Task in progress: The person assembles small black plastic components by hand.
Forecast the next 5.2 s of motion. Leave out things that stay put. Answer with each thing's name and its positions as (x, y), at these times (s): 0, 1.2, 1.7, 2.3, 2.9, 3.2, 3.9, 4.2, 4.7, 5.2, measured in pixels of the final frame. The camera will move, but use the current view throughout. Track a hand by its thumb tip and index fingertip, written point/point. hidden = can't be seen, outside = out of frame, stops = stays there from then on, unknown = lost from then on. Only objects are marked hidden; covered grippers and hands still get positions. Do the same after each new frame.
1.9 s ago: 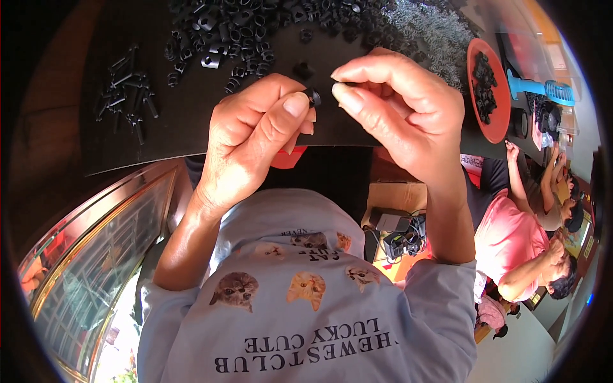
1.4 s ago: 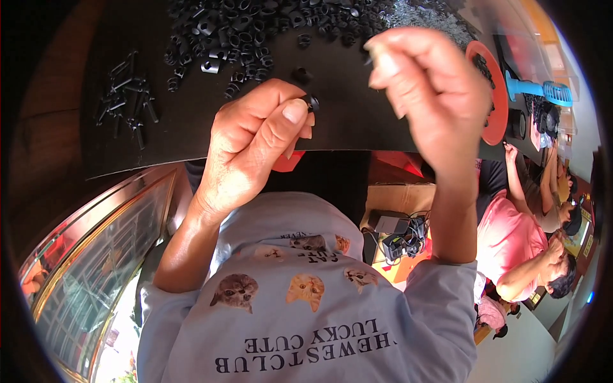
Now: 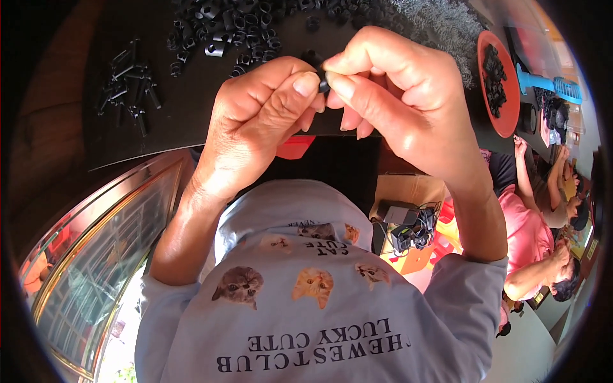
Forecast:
black plastic cord-lock housing: (322, 83) (341, 96) hidden hidden hidden hidden hidden hidden hidden hidden
black plastic cord-lock housing: hidden hidden hidden hidden hidden outside (322, 24) (321, 42) (319, 79) (319, 84)
left hand: (317, 74)/(320, 102) (313, 78)/(332, 100) (316, 88)/(328, 110) (334, 108)/(327, 116) (339, 107)/(329, 113) (342, 100)/(330, 107) (324, 66)/(324, 80) (319, 73)/(321, 91) (314, 82)/(318, 91) (314, 86)/(314, 95)
right hand: (335, 81)/(329, 78) (338, 106)/(362, 81) (492, 77)/(508, 74) (374, 8)/outside (337, 2)/outside outside (325, 89)/(321, 59) (400, 71)/(404, 52) (425, 43)/(420, 31) (381, 20)/(384, 12)

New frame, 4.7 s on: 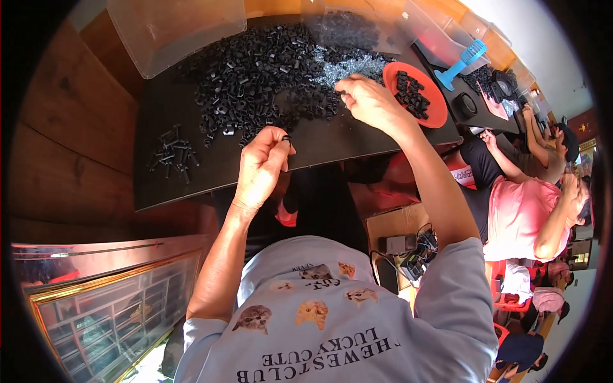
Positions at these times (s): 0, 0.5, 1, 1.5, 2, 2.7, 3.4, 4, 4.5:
left hand: (284, 141)/(288, 146) (285, 144)/(287, 150) (287, 148)/(287, 150) (289, 149)/(288, 151) (290, 151)/(288, 153) (292, 154)/(287, 153) stops
right hand: (347, 97)/(343, 91) (314, 95)/(315, 89) (346, 111)/(347, 106) (351, 111)/(349, 106) (341, 111)/(335, 104) (297, 134)/(296, 130) (301, 147)/(299, 141) (292, 149)/(313, 152) (291, 149)/(311, 153)

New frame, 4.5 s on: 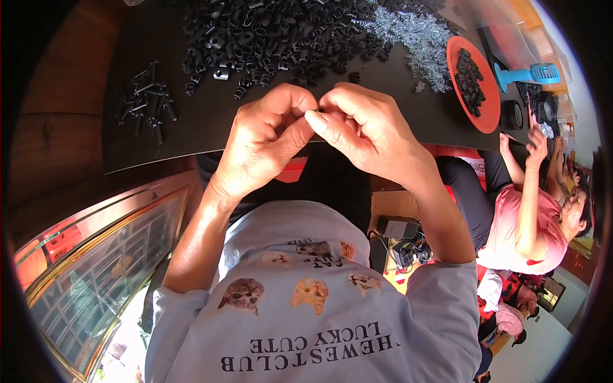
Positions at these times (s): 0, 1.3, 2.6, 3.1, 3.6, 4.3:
left hand: (314, 120)/(311, 115) (311, 114)/(311, 98) (307, 119)/(310, 129) (312, 119)/(311, 124) stops
right hand: (310, 118)/(337, 124) (318, 110)/(334, 116) (326, 67)/(319, 49) (340, 75)/(338, 57) (353, 71)/(357, 60) (355, 72)/(358, 63)

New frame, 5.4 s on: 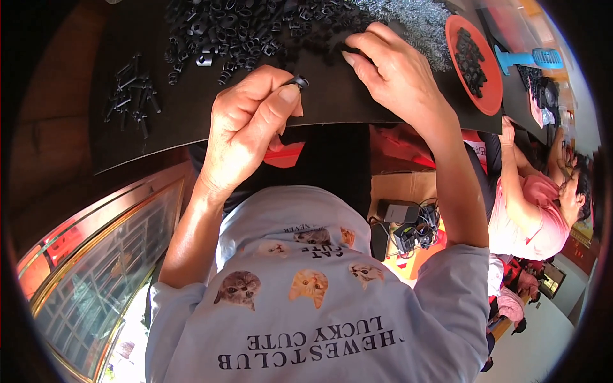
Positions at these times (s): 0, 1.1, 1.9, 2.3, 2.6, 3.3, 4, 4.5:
black plastic cord-lock housing: (298, 83) (300, 85) (300, 88) (300, 85) (301, 86) (304, 85) (304, 85) (310, 89)
small black plastic plunger: hidden hidden (339, 54) (333, 64) (332, 78) (323, 85) (322, 88) (321, 99)
left hand: (291, 88)/(299, 101) (296, 89)/(302, 97) (295, 90)/(302, 98) (296, 92)/(302, 98) (298, 91)/(302, 100) (298, 90)/(302, 101) (300, 91)/(302, 100) (304, 92)/(307, 103)
right hand: (353, 56)/(356, 47) (356, 41)/(354, 34) (342, 59)/(346, 51) (334, 69)/(335, 61) (335, 87)/(337, 76) (327, 92)/(327, 81) (324, 97)/(326, 87) (323, 105)/(323, 95)

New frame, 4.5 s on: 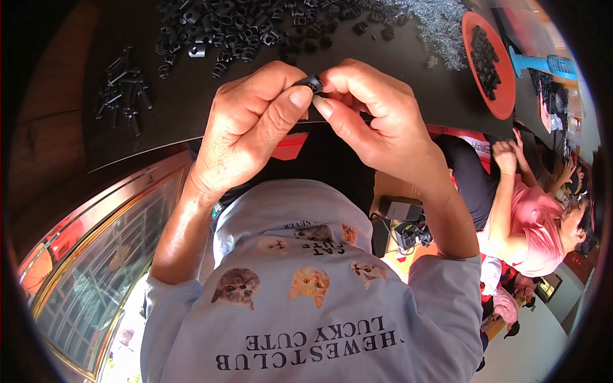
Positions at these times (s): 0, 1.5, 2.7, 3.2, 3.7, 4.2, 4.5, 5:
black plastic cord-lock housing: (310, 84) (308, 81) (305, 89) (303, 90) (300, 89) (294, 85) (293, 77) (300, 73)
small black plastic plunger: (323, 95) (331, 93) (315, 78) (312, 80) (309, 81) (302, 76) (298, 68) (307, 66)
left hand: (304, 89)/(307, 99) (305, 87)/(307, 101) (294, 92)/(306, 100) (295, 91)/(306, 99) (295, 92)/(305, 95) (297, 86)/(302, 87) (291, 79)/(300, 82) (288, 77)/(303, 88)
right hand: (325, 102)/(325, 91) (341, 97)/(337, 85) (331, 78)/(333, 79) (327, 82)/(319, 77) (321, 83)/(318, 84) (315, 80)/(307, 79) (317, 68)/(316, 70) (300, 114)/(314, 62)

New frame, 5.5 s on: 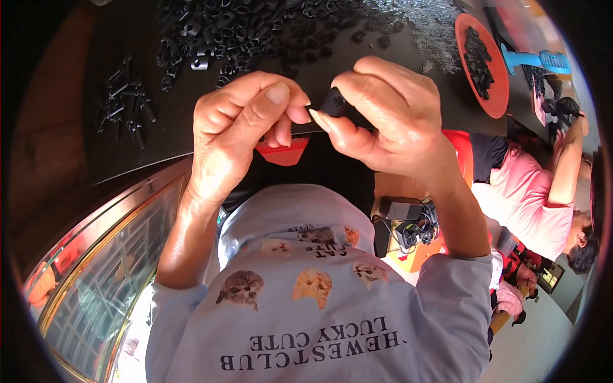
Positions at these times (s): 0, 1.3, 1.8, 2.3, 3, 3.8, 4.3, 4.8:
left hand: (278, 84)/(303, 101) (289, 80)/(305, 97) (299, 75)/(313, 90) (296, 85)/(306, 97) (296, 94)/(299, 102) (279, 92)/(285, 99) (275, 87)/(284, 92) (277, 86)/(286, 93)
right hand: (327, 113)/(355, 100) (419, 96)/(418, 88) (398, 77)/(400, 73) (393, 74)/(399, 65) (273, 25)/(273, 3) (285, 41)/(289, 31) (306, 64)/(312, 55) (277, 68)/(282, 51)

